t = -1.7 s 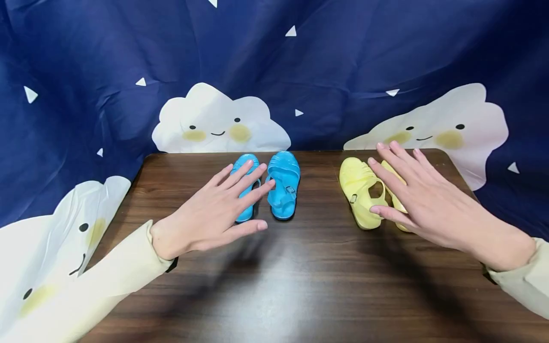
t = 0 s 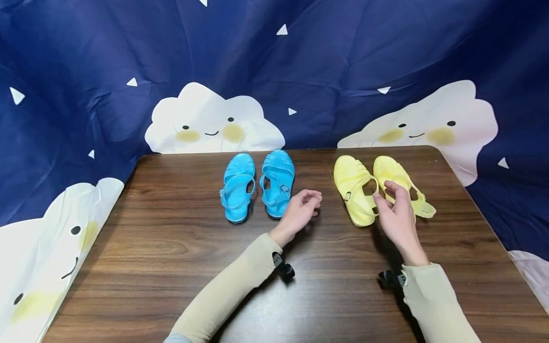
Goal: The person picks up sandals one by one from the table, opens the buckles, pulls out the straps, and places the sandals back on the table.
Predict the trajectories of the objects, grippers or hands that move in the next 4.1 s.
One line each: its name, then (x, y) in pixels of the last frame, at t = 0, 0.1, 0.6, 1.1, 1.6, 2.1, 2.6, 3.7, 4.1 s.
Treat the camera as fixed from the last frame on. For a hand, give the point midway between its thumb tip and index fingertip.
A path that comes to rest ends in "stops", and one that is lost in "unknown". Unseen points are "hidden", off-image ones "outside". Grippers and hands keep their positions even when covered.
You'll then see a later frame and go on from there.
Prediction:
yellow jelly sandal: (355, 190) (355, 190) (355, 190) (355, 190) (355, 191) (354, 192) (353, 194) (345, 192) (339, 194)
left hand: (327, 195) (330, 198) (344, 201) (354, 197) (357, 196) (357, 198) (353, 200) (341, 203) (335, 204)
right hand: (388, 186) (386, 188) (384, 194) (384, 193) (384, 192) (381, 192) (375, 194) (362, 200) (357, 203)

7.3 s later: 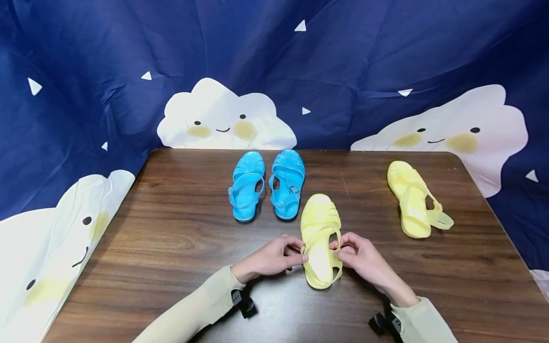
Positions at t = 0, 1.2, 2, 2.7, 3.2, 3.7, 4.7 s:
right hand: (342, 251) (317, 242) (315, 251) (320, 252) stops

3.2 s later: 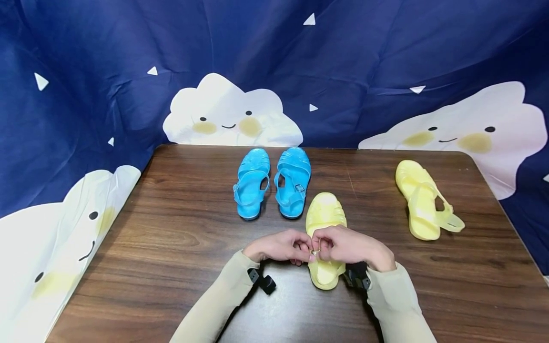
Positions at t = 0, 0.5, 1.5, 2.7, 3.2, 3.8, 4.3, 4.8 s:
right hand: (329, 252) (325, 253) (326, 253) (327, 249) (326, 248) (323, 234) (320, 244) (319, 248)

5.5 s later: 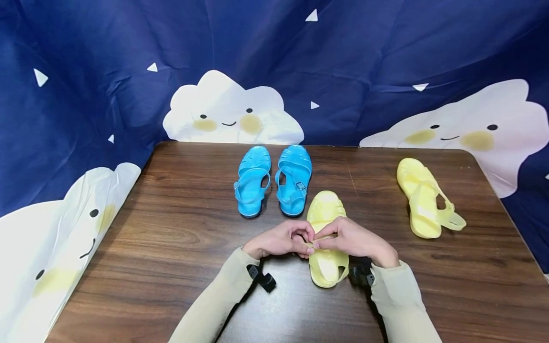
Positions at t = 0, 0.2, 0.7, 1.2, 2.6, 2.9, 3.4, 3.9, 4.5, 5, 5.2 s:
right hand: (320, 247) (320, 247) (320, 246) (320, 246) (324, 242) (325, 240) (346, 211) (338, 215) (329, 232) (322, 236) (323, 233)

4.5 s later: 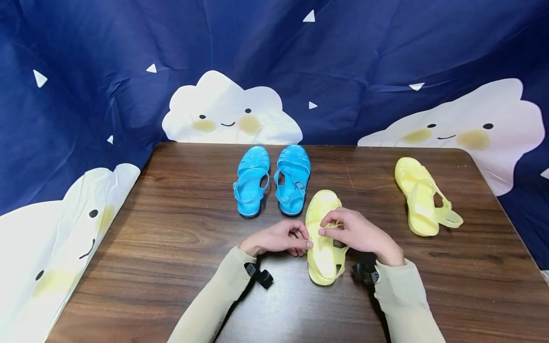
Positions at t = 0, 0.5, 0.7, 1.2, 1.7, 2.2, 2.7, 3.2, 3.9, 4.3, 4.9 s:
yellow jelly sandal: (324, 236) (324, 236) (324, 236) (325, 236) (325, 236) (325, 236) (325, 236) (325, 236) (325, 236) (325, 236) (334, 222)
left hand: (316, 244) (316, 244) (316, 244) (316, 244) (316, 244) (316, 244) (317, 239) (319, 243) (321, 246) (321, 245) (328, 231)
right hand: (328, 231) (321, 235) (322, 232) (317, 229) (331, 212) (361, 200) (350, 237) (340, 245) (334, 246) (335, 247) (341, 234)

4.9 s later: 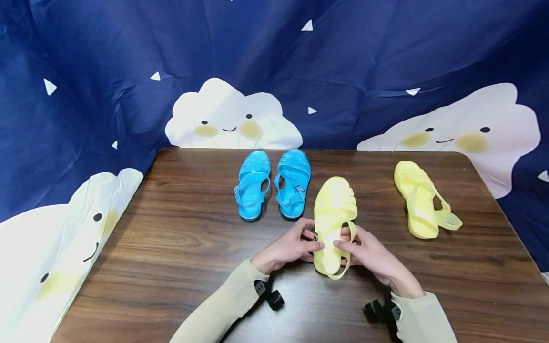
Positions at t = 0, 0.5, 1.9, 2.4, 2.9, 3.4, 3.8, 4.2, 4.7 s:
yellow jelly sandal: (334, 225) (342, 202) (357, 183) stops
left hand: (328, 234) (335, 214) (350, 198) (350, 199) (352, 203) (356, 204) (354, 204) (341, 194) (384, 196)
right hand: (341, 237) (349, 217) (371, 195) (374, 196) (376, 195) (377, 196) (379, 194) (430, 183) (484, 201)

